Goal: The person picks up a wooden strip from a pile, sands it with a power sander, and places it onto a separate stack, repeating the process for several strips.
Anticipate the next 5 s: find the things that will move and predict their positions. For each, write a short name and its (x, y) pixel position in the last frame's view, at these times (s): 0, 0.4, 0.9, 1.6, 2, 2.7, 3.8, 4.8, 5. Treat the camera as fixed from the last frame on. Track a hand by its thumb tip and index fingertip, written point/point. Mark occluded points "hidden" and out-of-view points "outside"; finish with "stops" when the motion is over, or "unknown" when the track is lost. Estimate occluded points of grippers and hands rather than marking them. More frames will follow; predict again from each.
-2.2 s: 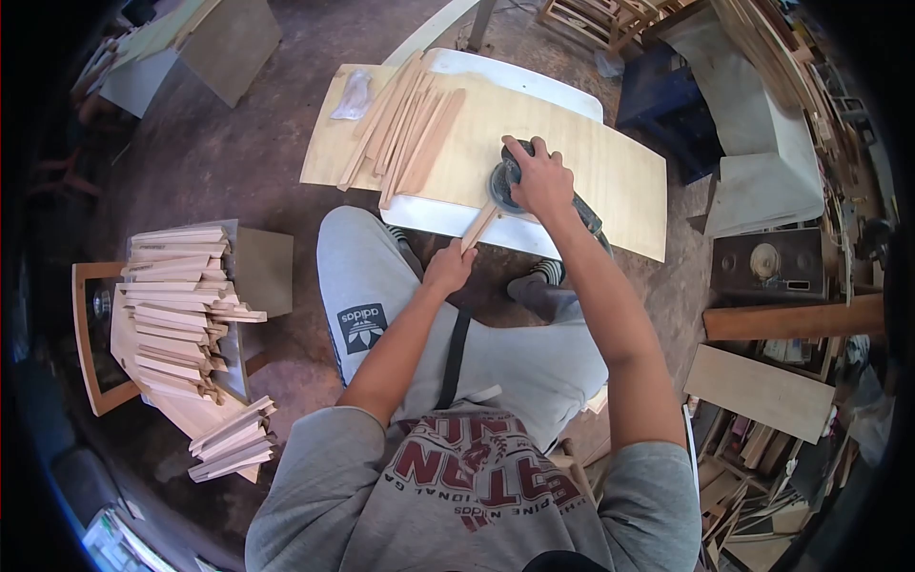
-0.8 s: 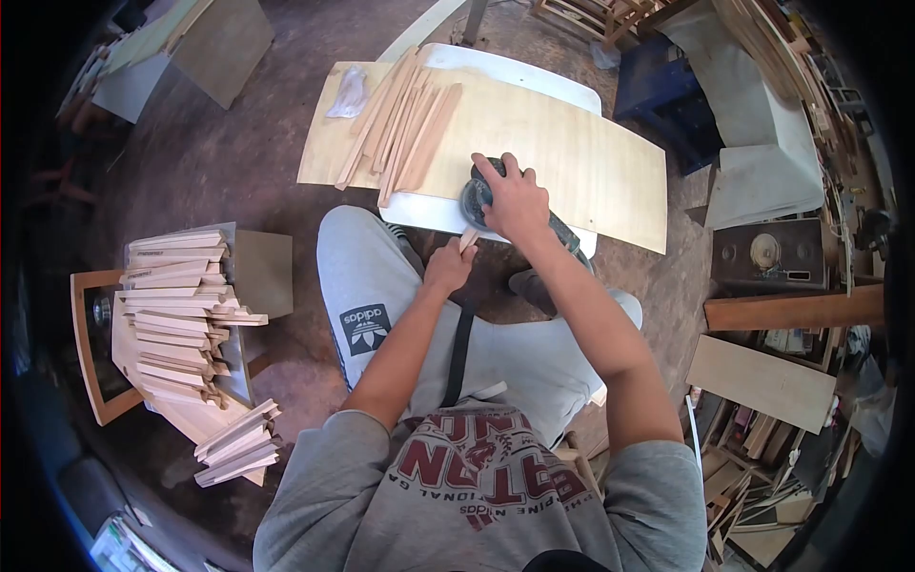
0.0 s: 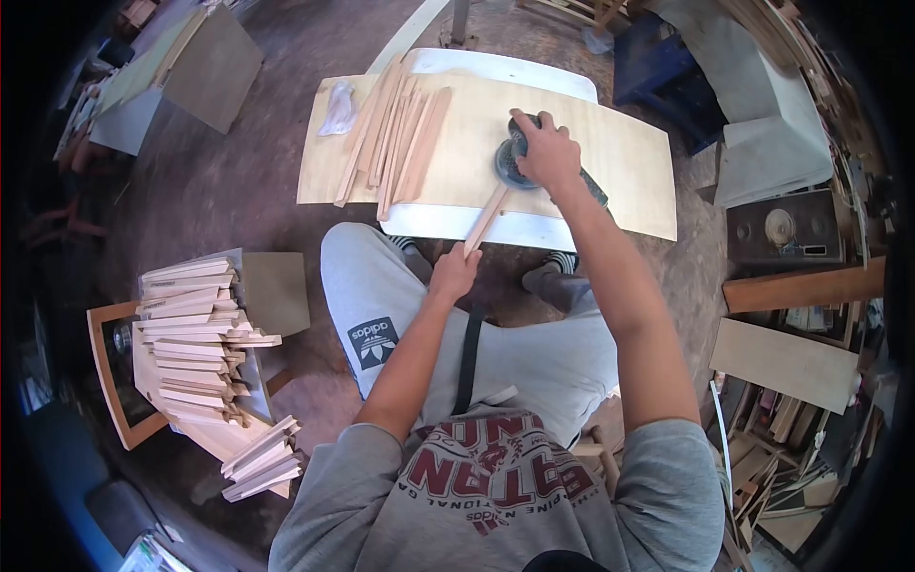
dark green orbital power sander: (522, 157) (495, 195) (587, 169) (592, 181) (506, 209) (492, 195) (496, 192) (498, 181) (544, 178)
light wooden strip: (493, 206) (484, 221) (470, 203) (477, 196) (476, 231) (475, 219) (475, 219) (469, 216) (333, 173)
left hand: (478, 250)/(463, 256) (478, 251)/(462, 257) (466, 229)/(462, 237) (464, 207)/(464, 219) (475, 241)/(476, 260) (486, 258)/(478, 257) (486, 263)/(476, 260) (477, 258)/(469, 261) (356, 205)/(365, 211)
right hand: (527, 159)/(513, 114) (499, 208)/(478, 162) (589, 171)/(593, 131) (593, 182)/(600, 144) (516, 220)/(508, 169) (504, 213)/(493, 160) (509, 209)/(501, 154) (512, 188)/(513, 138) (549, 173)/(549, 126)

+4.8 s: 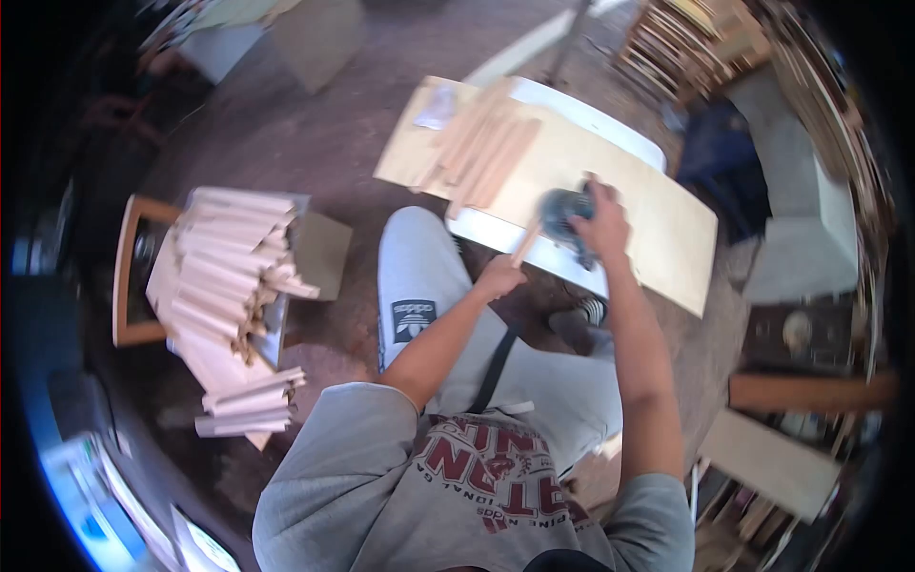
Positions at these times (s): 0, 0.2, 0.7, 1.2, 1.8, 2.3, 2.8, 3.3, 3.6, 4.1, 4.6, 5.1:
dark green orbital power sander: (568, 213) (604, 224) (616, 234) (611, 236) (618, 236) (598, 242) (564, 220) (557, 222) (563, 217) (561, 218) (573, 200) (587, 190)
light wooden strip: (530, 239) (431, 157) (194, 329) hidden hidden hidden hidden hidden hidden hidden hidden hidden
light wooden strip: (510, 163) (510, 163) (510, 163) (509, 164) (535, 201) (542, 241) (542, 250) (539, 242) stops
left hand: (526, 278)/(518, 279) (442, 191)/(447, 201) (212, 322)/(200, 334) (475, 181)/(466, 170) (507, 235)/(506, 216) (528, 266)/(529, 276) (543, 277)/(528, 284) (537, 289)/(531, 281) stops
right hand: (578, 223)/(591, 180) (609, 221)/(621, 180) (625, 229)/(640, 190) (618, 232)/(635, 195) (625, 240)/(641, 201) (608, 253)/(621, 207) (572, 236)/(577, 187) (568, 239)/(570, 192) (573, 230)/(573, 184) (570, 232)/(571, 186) (584, 209)/(590, 164) (595, 196)/(605, 154)

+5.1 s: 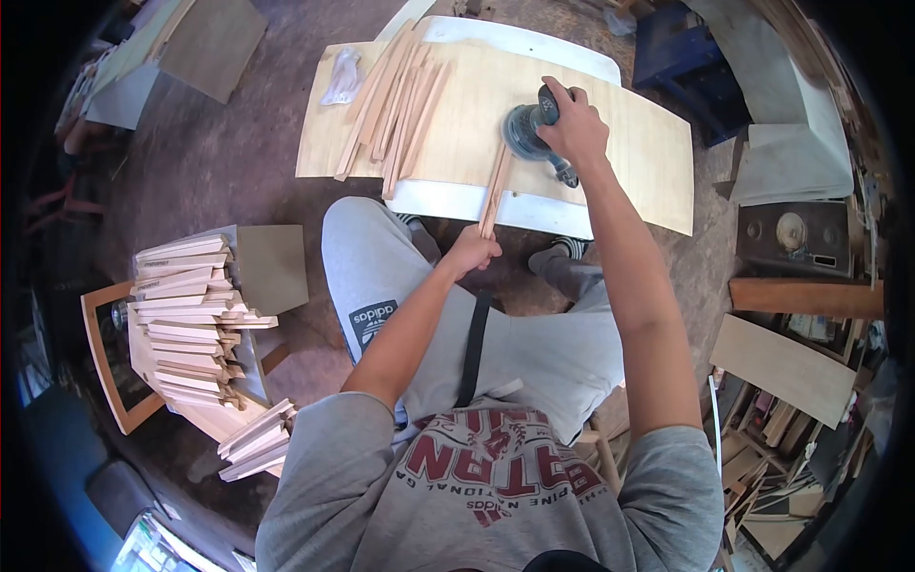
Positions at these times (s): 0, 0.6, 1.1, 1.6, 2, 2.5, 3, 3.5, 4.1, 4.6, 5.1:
dark green orbital power sander: (533, 127) (522, 141) (519, 148) (500, 169) (518, 155) (548, 130) (615, 175) (618, 180) (527, 195) (513, 161) (503, 177)
light wooden strip: (497, 186) (496, 186) (495, 189) (496, 191) (492, 183) (493, 181) (503, 192) (494, 162) (495, 194) stops
left hand: (499, 252)/(491, 244) (501, 252)/(492, 242) (499, 254)/(490, 243) (500, 250)/(491, 242) (501, 248)/(493, 238) (497, 236)/(494, 239) (489, 171)/(514, 158) (478, 186)/(467, 175) (486, 227)/(475, 234) stops
right hand: (545, 132)/(546, 81) (536, 152)/(532, 99) (535, 160)/(528, 106) (516, 189)/(502, 136) (531, 170)/(524, 117) (554, 136)/(556, 86) (621, 183)/(631, 139) (622, 179)/(634, 140) (545, 208)/(527, 151) (529, 165)/(499, 116) (527, 188)/(492, 142)

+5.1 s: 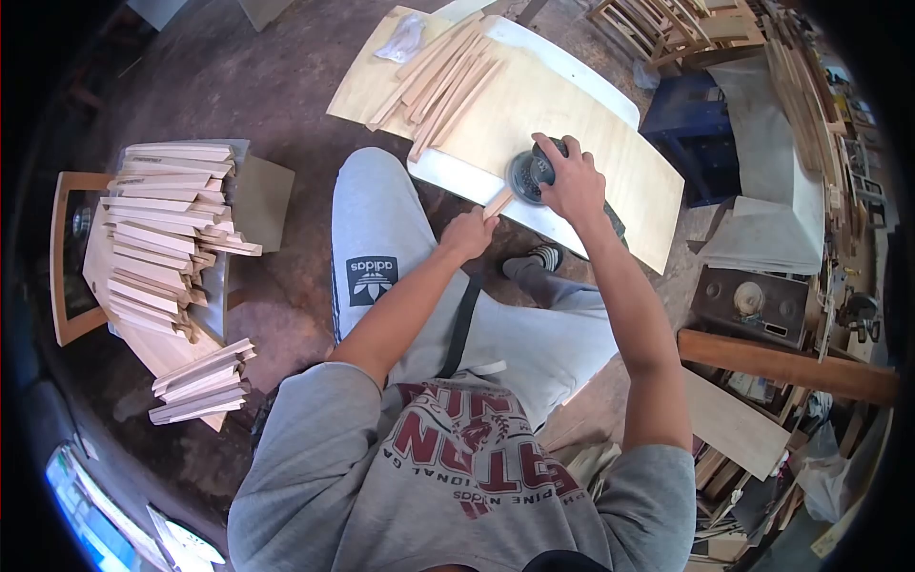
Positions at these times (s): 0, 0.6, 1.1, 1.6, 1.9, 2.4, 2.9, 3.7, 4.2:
dark green orbital power sander: (535, 172) (532, 153) (529, 165) (524, 183) (518, 182) (521, 179) (534, 177) (540, 166) (553, 177)
right hand: (551, 187)/(536, 138) (546, 160)/(547, 109) (537, 178)/(545, 124) (531, 200)/(527, 145) (526, 197)/(516, 146) (530, 197)/(522, 144) (542, 195)/(539, 142) (550, 182)/(550, 131) (560, 191)/(563, 139)

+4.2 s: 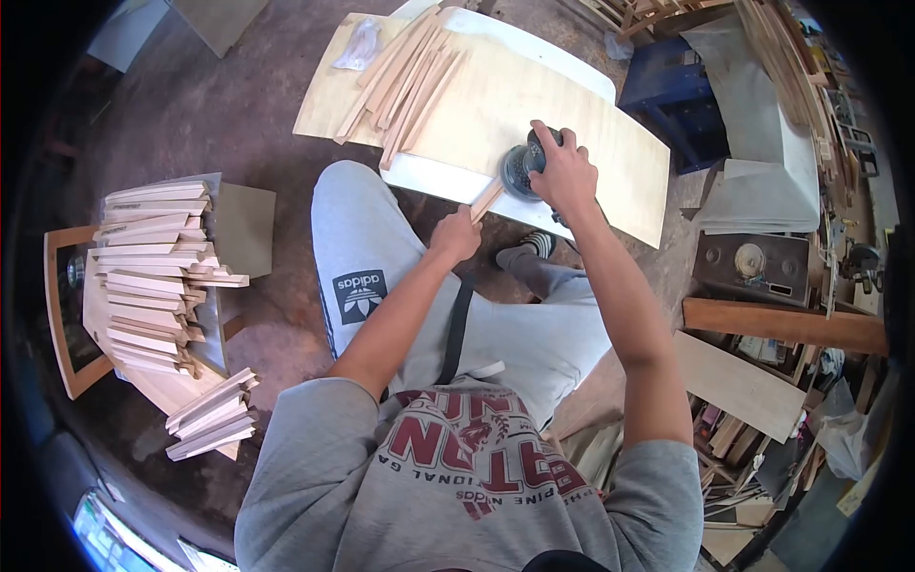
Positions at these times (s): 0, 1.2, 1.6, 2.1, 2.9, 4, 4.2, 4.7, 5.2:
dark green orbital power sander: (529, 166) (545, 135) (545, 161) (545, 178) (561, 139) (541, 151) (521, 179) (593, 173) (589, 175)
light wooden strip: (500, 184) (509, 181) (507, 183) (504, 187) (513, 180) (506, 187) (495, 201) (476, 144) (114, 317)
left hand: (479, 225)/(465, 220) (481, 228)/(467, 222) (482, 227)/(467, 219) (486, 226)/(470, 219) (484, 227)/(470, 221) (484, 226)/(469, 220) (480, 233)/(464, 227) (464, 194)/(445, 187) (150, 318)/(137, 320)
right hand: (539, 179)/(535, 125) (557, 140)/(551, 94) (555, 173)/(559, 124) (554, 193)/(560, 141) (574, 150)/(570, 103) (548, 157)/(542, 113) (523, 190)/(511, 145) (599, 167)/(617, 133) (603, 166)/(620, 133)

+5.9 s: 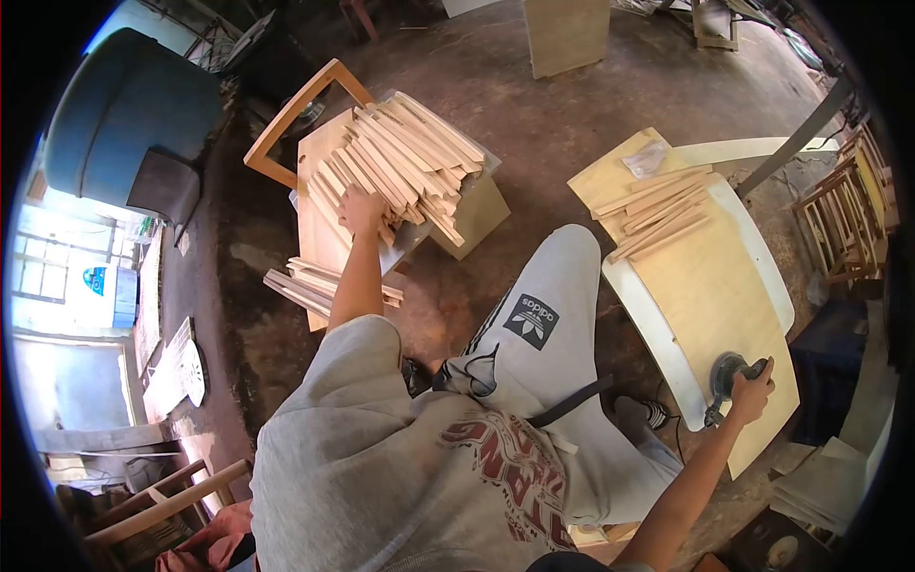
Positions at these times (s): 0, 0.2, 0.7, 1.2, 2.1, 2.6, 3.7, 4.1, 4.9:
dark green orbital power sander: (732, 376) (733, 376) (730, 371) (730, 377) (714, 357) (707, 324) (712, 327) (708, 330) (727, 329)
light wooden strip: (653, 232) (653, 232) (653, 232) (667, 229) (677, 330) (666, 336) (674, 338) (673, 340) (680, 341)
left hand: (375, 195)/(352, 186) (391, 186)/(371, 174) (638, 255)/(634, 236) (631, 249)/(622, 226) (646, 342)/(631, 351) (644, 346)/(635, 341) stops
right hand: (744, 377)/(772, 358) (742, 374)/(772, 356) (738, 375)/(766, 355) (734, 381)/(763, 361) (710, 369)/(744, 337) (704, 334)/(730, 295) (712, 335)/(734, 300) (707, 338)/(730, 299) (729, 335)/(751, 299)

